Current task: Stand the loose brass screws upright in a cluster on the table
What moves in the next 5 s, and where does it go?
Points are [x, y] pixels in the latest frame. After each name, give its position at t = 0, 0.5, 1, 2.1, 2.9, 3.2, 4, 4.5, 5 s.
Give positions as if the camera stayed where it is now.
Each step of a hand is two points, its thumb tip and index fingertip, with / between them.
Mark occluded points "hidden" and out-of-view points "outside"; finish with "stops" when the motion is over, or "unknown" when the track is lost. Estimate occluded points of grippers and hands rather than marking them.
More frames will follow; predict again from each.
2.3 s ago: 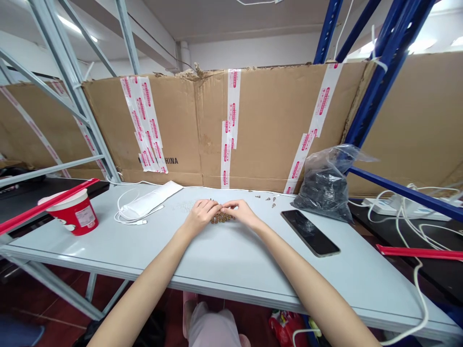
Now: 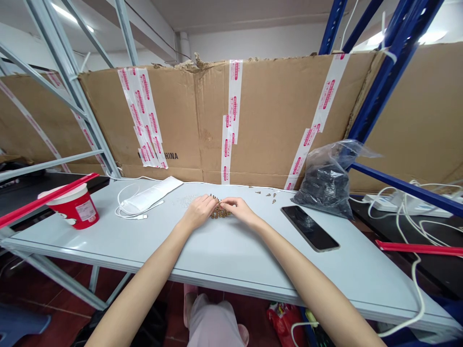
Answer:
small brass screw: [219, 203] [217, 204] [206, 216] [208, 209] hidden hidden hidden hidden hidden
small brass screw: [274, 201] [274, 201] [274, 201] [274, 201] [274, 201] [272, 203] [220, 203] stops
left hand: [217, 206]/[215, 207] [215, 206]/[215, 206] [195, 198]/[194, 199] [189, 204]/[191, 203] [189, 205]/[190, 206] [189, 197]/[191, 196] [217, 208]/[221, 204] stops
right hand: [221, 204]/[218, 207] [220, 206]/[216, 205] [207, 215]/[206, 218] [211, 208]/[210, 210] [277, 199]/[276, 197] [275, 203]/[274, 203] [220, 206]/[224, 200] stops

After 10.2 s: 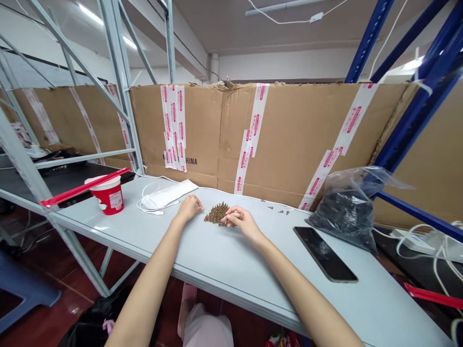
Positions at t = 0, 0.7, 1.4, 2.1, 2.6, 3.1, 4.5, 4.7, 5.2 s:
small brass screw: [222, 220] [225, 219] [224, 220] [213, 221] [214, 223] hidden hidden hidden hidden
small brass screw: [281, 211] [281, 211] [281, 211] [281, 211] [281, 211] hidden [229, 205] stops
left hand: [203, 209]/[201, 209] [200, 209]/[198, 209] [199, 207]/[200, 208] [201, 204]/[201, 204] [201, 204]/[201, 204] [201, 205]/[201, 204] [227, 212]/[230, 209] stops
right hand: [227, 215]/[228, 215] [225, 218]/[225, 220] [225, 220]/[224, 221] [213, 218]/[213, 221] [216, 220]/[216, 223] [265, 203]/[263, 201] [229, 210]/[230, 204] stops

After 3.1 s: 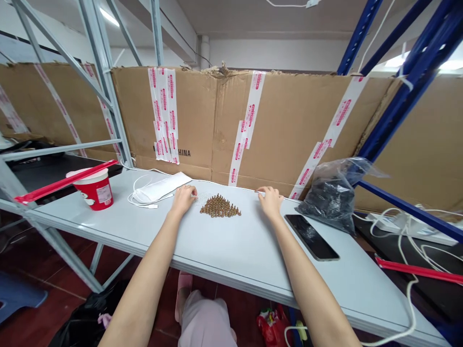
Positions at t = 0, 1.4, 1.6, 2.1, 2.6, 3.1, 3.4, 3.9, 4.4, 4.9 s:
left hand: [196, 197]/[196, 196] [224, 203]/[227, 200] [224, 202]/[227, 200] [224, 202]/[227, 201] [223, 201]/[227, 199] [224, 202]/[227, 200] [224, 202]/[223, 203] stops
right hand: [260, 194]/[258, 191] [226, 201]/[226, 196] [225, 201]/[226, 195] [227, 200]/[228, 197] [228, 200]/[228, 195] [228, 200]/[230, 196] [228, 201]/[231, 198] stops

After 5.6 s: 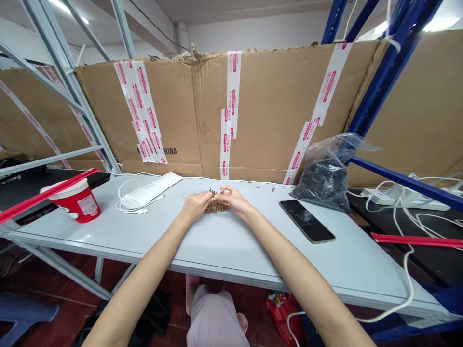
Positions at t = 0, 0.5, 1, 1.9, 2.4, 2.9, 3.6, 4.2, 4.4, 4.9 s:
left hand: [213, 199]/[210, 202] [211, 194]/[208, 202] [211, 196]/[213, 195] [206, 190]/[208, 193] [196, 191]/[194, 194] [187, 198]/[184, 199] [191, 199]/[189, 199] [186, 198]/[186, 198] stops
right hand: [216, 197]/[222, 192] [213, 196]/[218, 194] [217, 196]/[218, 194] [220, 197]/[215, 191] [215, 195]/[213, 194] [213, 195]/[214, 194] [213, 196]/[214, 195] stops

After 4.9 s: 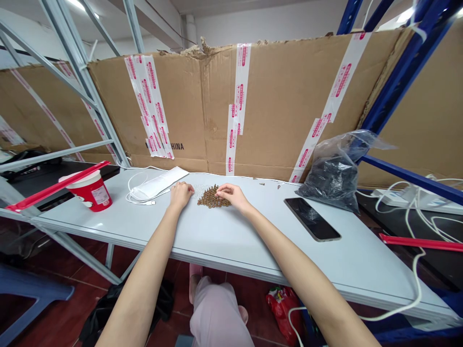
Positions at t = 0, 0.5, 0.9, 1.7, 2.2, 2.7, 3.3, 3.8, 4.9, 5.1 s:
small brass screw: [217, 193] [216, 193] [216, 194] [216, 194] [216, 194] [216, 193] [213, 197] [203, 202] stops
right hand: [216, 193]/[218, 192] [216, 194]/[217, 193] [215, 194]/[217, 194] [215, 195]/[216, 194] [216, 194]/[217, 194] [215, 194]/[217, 194] [212, 199]/[213, 197] [203, 202]/[204, 203] [204, 202]/[206, 204] [205, 199]/[206, 199]

